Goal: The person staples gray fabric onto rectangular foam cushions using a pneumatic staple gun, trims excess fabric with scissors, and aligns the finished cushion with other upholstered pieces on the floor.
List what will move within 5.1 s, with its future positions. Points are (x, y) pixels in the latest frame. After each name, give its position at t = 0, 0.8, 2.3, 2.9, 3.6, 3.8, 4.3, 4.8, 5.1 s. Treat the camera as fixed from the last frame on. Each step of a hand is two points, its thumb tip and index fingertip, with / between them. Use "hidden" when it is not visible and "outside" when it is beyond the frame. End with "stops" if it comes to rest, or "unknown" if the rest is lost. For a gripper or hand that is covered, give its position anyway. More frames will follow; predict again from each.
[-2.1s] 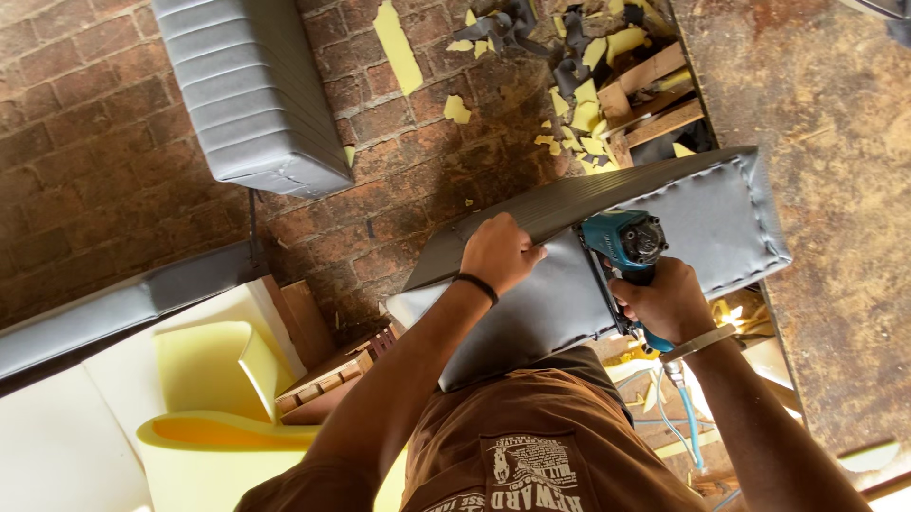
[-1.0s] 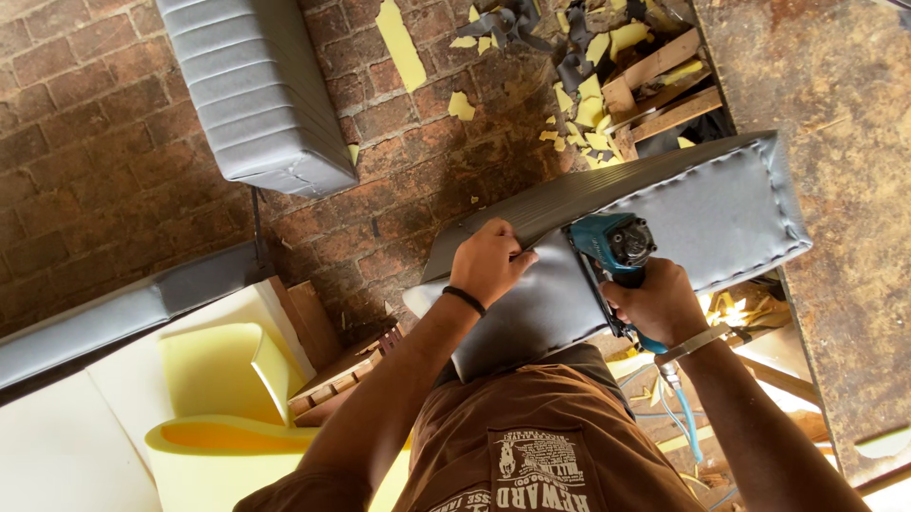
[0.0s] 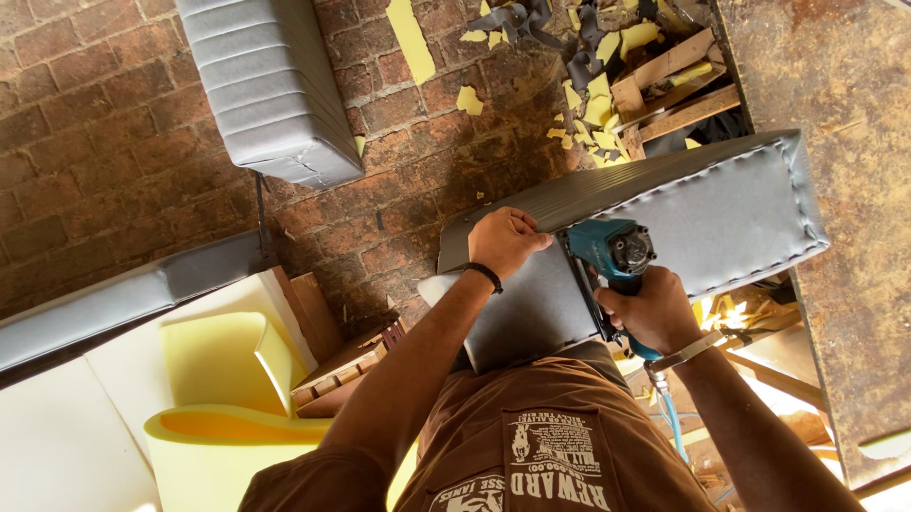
blue pneumatic staple gun: (611, 270) (574, 283) (574, 322) (485, 318) (431, 323) (426, 321) (402, 325) (397, 324) (449, 351)
gray upholstered armrest cushion: (633, 242) (627, 240) (637, 257) (608, 261) (587, 252) (584, 248) (574, 247) (576, 247) (579, 262)
left hand: (547, 240)/(536, 247) (506, 257)/(494, 263) (480, 308)/(468, 291) (427, 290)/(423, 284) (391, 291)/(391, 270) (380, 312)/(371, 287) (368, 294)/(375, 285) (371, 290)/(380, 284) (374, 302)/(375, 295)
right hand: (600, 293)/(602, 300) (561, 304)/(569, 316) (569, 348)/(581, 361) (475, 342)/(491, 355) (423, 352)/(447, 357) (415, 348)/(437, 353) (393, 352)/(407, 365) (390, 350)/(417, 354) (430, 363)/(442, 376)

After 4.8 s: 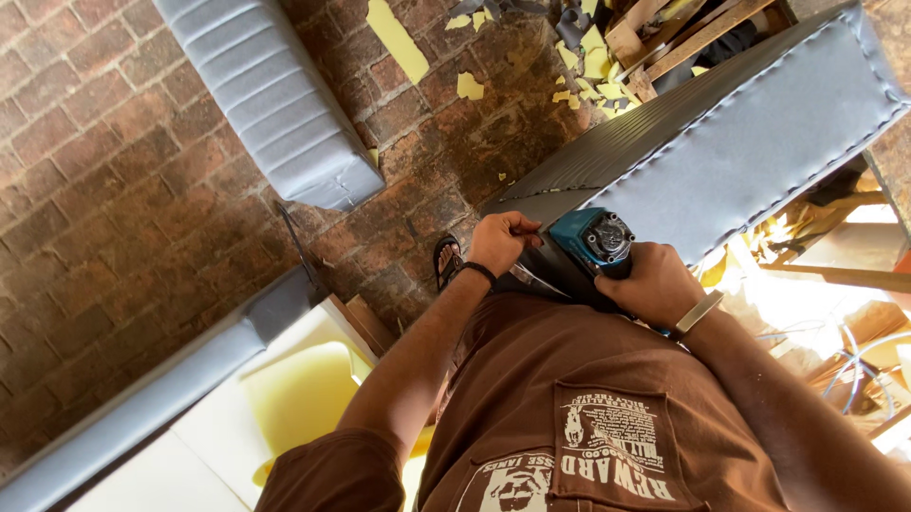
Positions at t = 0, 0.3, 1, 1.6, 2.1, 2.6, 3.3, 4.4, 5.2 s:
blue pneumatic staple gun: (595, 250) (666, 259) (816, 320) (781, 384) (593, 443) (466, 453) (485, 395) (412, 367) (439, 376)
gray upholstered armrest cushion: (697, 156) (704, 171) (726, 212) (659, 246) (659, 246) (659, 246) (648, 235) (645, 228) (647, 222)
left hand: (530, 237)/(538, 229) (542, 246)/(541, 238) (751, 251)/(780, 231) outside unknown
right hand: (600, 277)/(625, 276) (650, 277)/(661, 291) (791, 329)/(787, 341) (754, 374)/(760, 385) (574, 411)/(571, 430) (452, 424)/(443, 432) (494, 380)/(485, 373) (418, 357)/(424, 353) (433, 365)/(446, 354)

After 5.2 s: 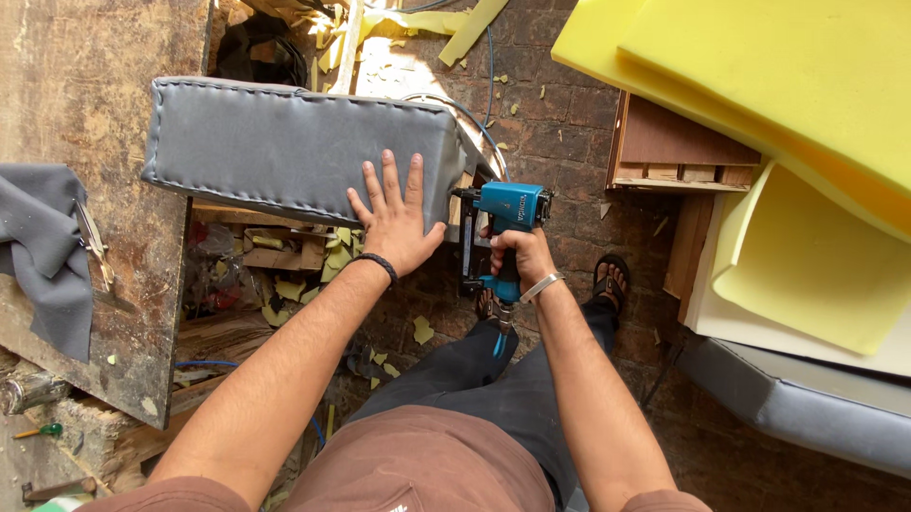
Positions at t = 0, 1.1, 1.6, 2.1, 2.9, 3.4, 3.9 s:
blue pneumatic staple gun: (505, 223) (497, 232) (505, 199) (520, 138) (74, 80) (107, 91) (29, 59)
gray upholstered armrest cushion: (306, 154) (309, 155) (308, 160) (307, 171) (315, 152) (343, 154) (379, 169)
left hand: (443, 226)/(416, 151) (436, 239)/(415, 157) (439, 243)/(417, 157) (435, 243)/(404, 154) (308, 238)/(287, 177) (204, 227)/(183, 174) (125, 154)/(84, 138)
right hand: (496, 240)/(483, 234) (494, 253)/(480, 248) (491, 211)/(475, 207) (514, 171)/(501, 165) (295, 112)/(229, 49) (274, 112)/(218, 73) (201, 87)/(147, 49)

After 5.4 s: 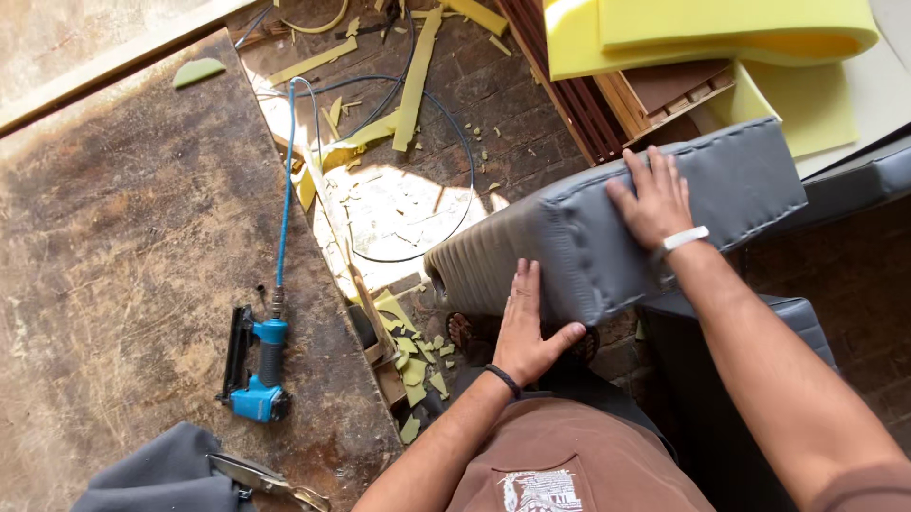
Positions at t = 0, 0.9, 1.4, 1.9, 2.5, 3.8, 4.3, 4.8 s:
gray upholstered armrest cushion: (626, 235) (698, 248) (555, 260) (483, 283) (531, 297) (590, 238) stops
left hand: (574, 326)/(521, 265) (637, 246)/(639, 202) (546, 246)/(511, 195) (531, 227)/(500, 199) (648, 274)/(635, 250) (728, 221)/(713, 212) (733, 225)/(717, 220) (756, 247)/(740, 236)
right hand: (603, 189)/(622, 152) (602, 313)/(635, 257) (568, 342)/(574, 312) (667, 391)/(670, 380) (758, 467)/(758, 459) (834, 368)/(829, 366) (838, 378)/(836, 376) (828, 434)/(826, 430)

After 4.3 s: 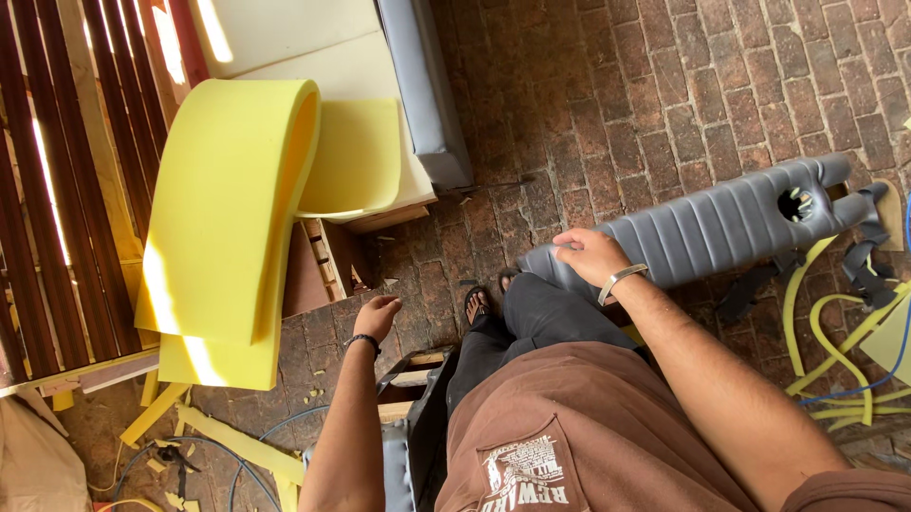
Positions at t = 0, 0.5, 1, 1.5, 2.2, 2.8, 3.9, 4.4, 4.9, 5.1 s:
gray upholstered armrest cushion: (387, 441) (387, 441) (387, 441) outside (372, 425) (381, 472) (583, 264) (642, 182) (752, 39) (769, 25)
left hand: (404, 294)/(399, 291) (424, 297)/(414, 293) (424, 431)/(405, 424) outside outside outside (398, 377)/(415, 358) (484, 268)/(493, 265) (660, 84)/(611, 79) (719, 56)/(682, 16)
right hand: (557, 253)/(557, 241) (607, 270)/(606, 258) (552, 320)/(544, 309) outside (404, 426)/(369, 389) (345, 331)/(368, 295) (693, 97)/(680, 130) (732, 21)/(720, 57) (684, 103)/(703, 56) (738, 52)/outside

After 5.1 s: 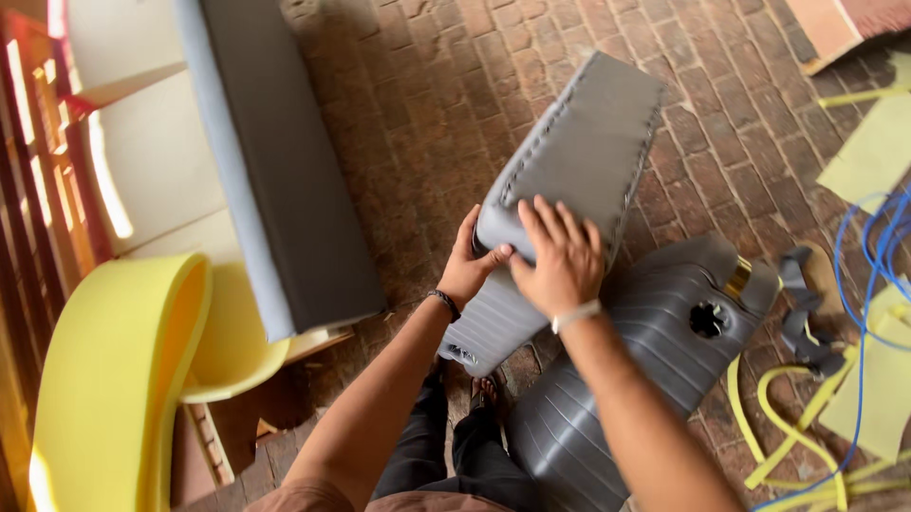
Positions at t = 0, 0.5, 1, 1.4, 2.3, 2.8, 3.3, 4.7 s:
gray upholstered armrest cushion: (558, 206) (567, 185) (577, 141) (592, 155) (582, 127) stops
gray upholstered armrest cushion: (641, 370) (641, 370) (641, 370) (641, 370) (641, 370) (618, 422) (607, 425) outside
left hand: (508, 248)/(477, 204) (509, 247)/(522, 203) (533, 209)/(556, 182) (520, 232)/(551, 199) (647, 404)/(654, 378) (686, 397)/(676, 361) (682, 412)/(651, 377) outside
right hand: (511, 258)/(523, 203) (536, 187)/(550, 145) (510, 227)/(544, 197) (545, 268)/(583, 249) (573, 482)/(630, 507) (563, 449)/(635, 476) (553, 463)/(626, 485) outside

